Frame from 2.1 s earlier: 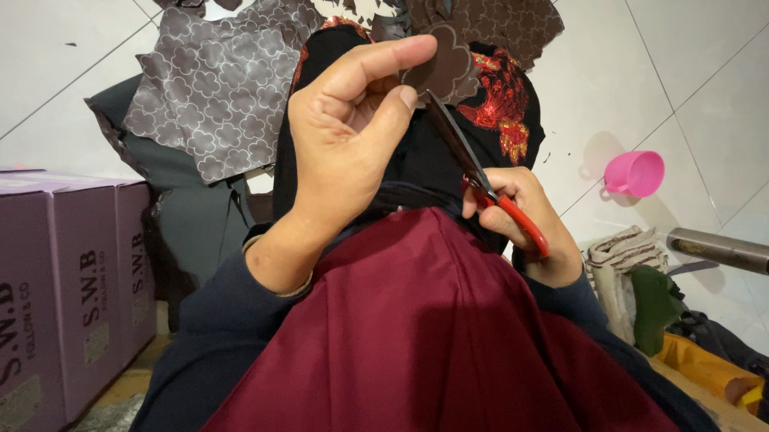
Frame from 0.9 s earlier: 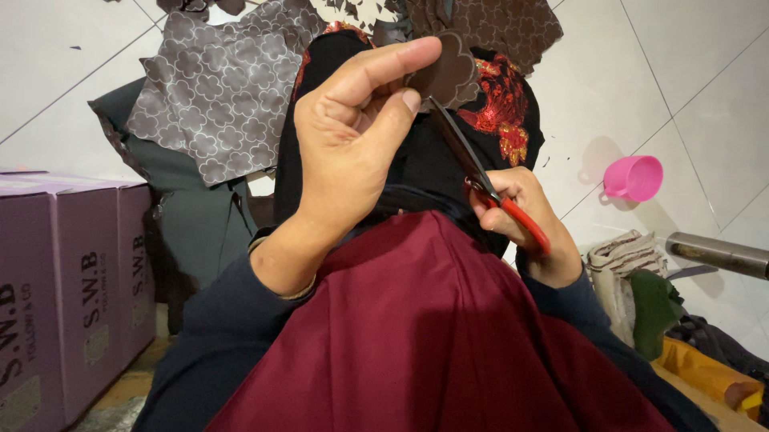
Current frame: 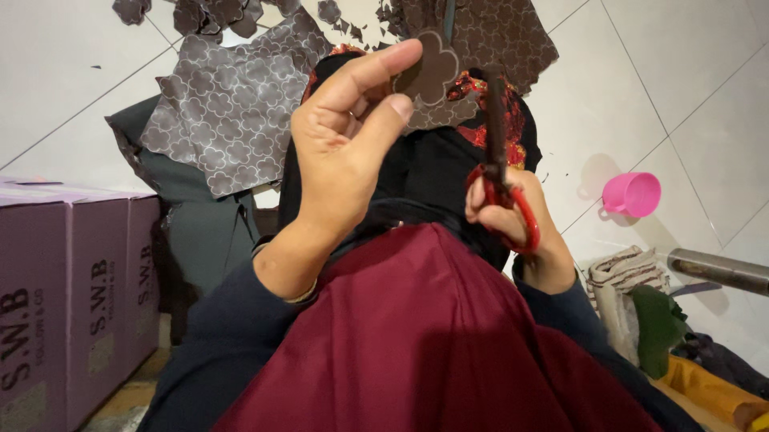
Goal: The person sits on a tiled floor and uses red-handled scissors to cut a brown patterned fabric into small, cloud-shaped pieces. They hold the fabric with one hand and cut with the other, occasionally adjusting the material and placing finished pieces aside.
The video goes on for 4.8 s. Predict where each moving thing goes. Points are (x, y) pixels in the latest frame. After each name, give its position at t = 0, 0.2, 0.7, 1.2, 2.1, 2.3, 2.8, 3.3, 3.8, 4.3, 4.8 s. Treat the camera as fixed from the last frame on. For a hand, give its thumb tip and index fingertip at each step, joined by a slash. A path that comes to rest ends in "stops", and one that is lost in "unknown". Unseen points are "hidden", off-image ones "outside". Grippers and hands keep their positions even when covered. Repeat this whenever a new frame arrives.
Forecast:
red-handled scissors: (496, 174) (521, 157) (570, 136) (578, 137) (565, 149) (521, 188) (535, 195) (543, 200) (542, 199) (565, 208) (548, 202)
brown cloud-shaped fabric piece: (427, 68) (432, 75) (484, 132) (490, 133) (465, 102) (464, 104) (472, 117) (472, 119) (480, 112) (462, 102) (468, 105)
left hand: (406, 102)/(408, 56) (422, 113)/(416, 62) (465, 159)/(480, 119) (467, 163)/(493, 118) (437, 136)/(467, 81) (431, 135)/(467, 79) (435, 146)/(483, 93) (432, 151)/(480, 96) (433, 151)/(481, 81) (443, 137)/(460, 80) (438, 139)/(466, 84)
right hand: (476, 213)/(479, 204) (481, 194)/(483, 185) (486, 167)/(515, 151) (486, 159)/(520, 156) (546, 193)/(527, 178) (530, 249)/(520, 210) (539, 256)/(535, 216) (567, 260)/(547, 223) (567, 260)/(550, 227) (599, 273)/(559, 231) (579, 263)/(545, 231)

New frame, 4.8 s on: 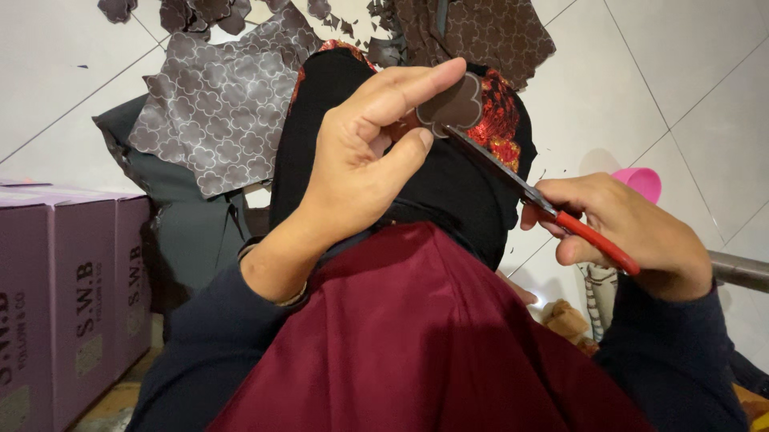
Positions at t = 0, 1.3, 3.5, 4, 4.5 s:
red-handled scissors: (538, 202) (540, 192) hidden hidden (627, 111)
brown cloud-shaped fabric piece: (451, 103) (458, 124) hidden hidden hidden
left hand: (421, 138)/(448, 81) (423, 155)/(461, 98) (587, 297)/(604, 274) (525, 311)/(533, 293) unknown
right hand: (568, 266)/(537, 231) (559, 261)/(549, 219) unknown

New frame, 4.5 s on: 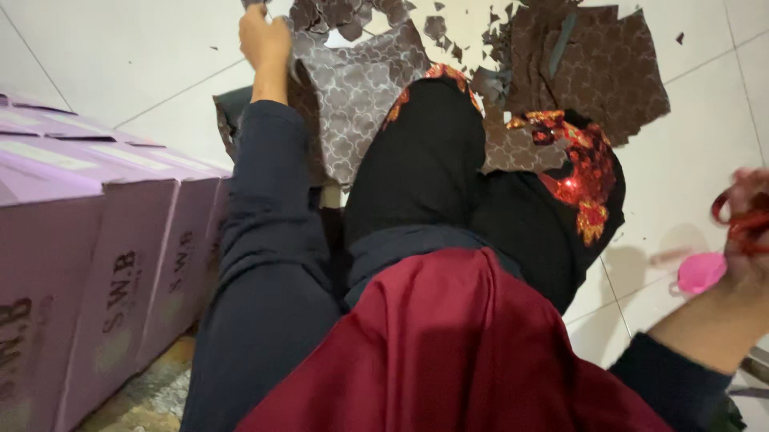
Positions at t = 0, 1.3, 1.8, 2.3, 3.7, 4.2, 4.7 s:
red-handled scissors: (747, 218) (456, 194) (456, 194) (450, 191) (472, 183) stops
right hand: (745, 181)/(730, 190) (349, 230)/(355, 172) (373, 346)/(385, 281) (469, 221)/(475, 196) (479, 197)/(454, 196) (483, 204)/(454, 201) (487, 206)/(464, 208)

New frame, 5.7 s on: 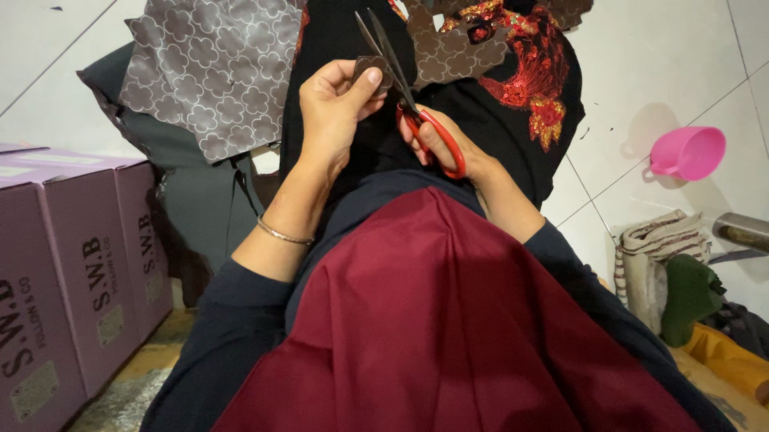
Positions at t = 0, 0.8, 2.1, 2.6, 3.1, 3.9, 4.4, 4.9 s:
brown cloud-shaped fabric piece: (373, 74) (362, 74) (363, 75) (363, 75) (362, 76) (357, 81) (353, 80) (357, 74)
left hand: (375, 70)/(377, 70) (366, 73)/(366, 67) (370, 73)/(365, 80) (369, 73)/(366, 79) (368, 75)/(366, 78) (363, 81)/(359, 83) (359, 79)/(357, 81) (367, 67)/(361, 78)
right hand: (430, 127)/(410, 140) (423, 129)/(404, 135) (426, 133)/(403, 139) (428, 132)/(412, 140) (429, 133)/(417, 142) (429, 136)/(422, 146) (424, 142)/(423, 147) (431, 137)/(414, 145)

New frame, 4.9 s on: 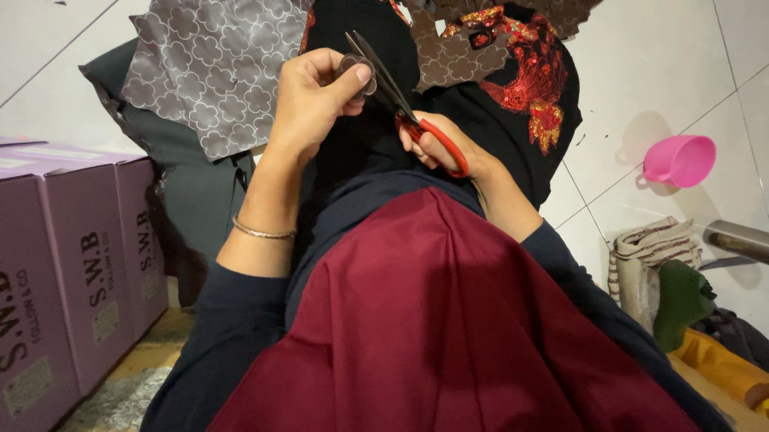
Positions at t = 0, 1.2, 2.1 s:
left hand: (367, 69)/(361, 80) (367, 78)/(362, 84) (368, 58)/(363, 60)

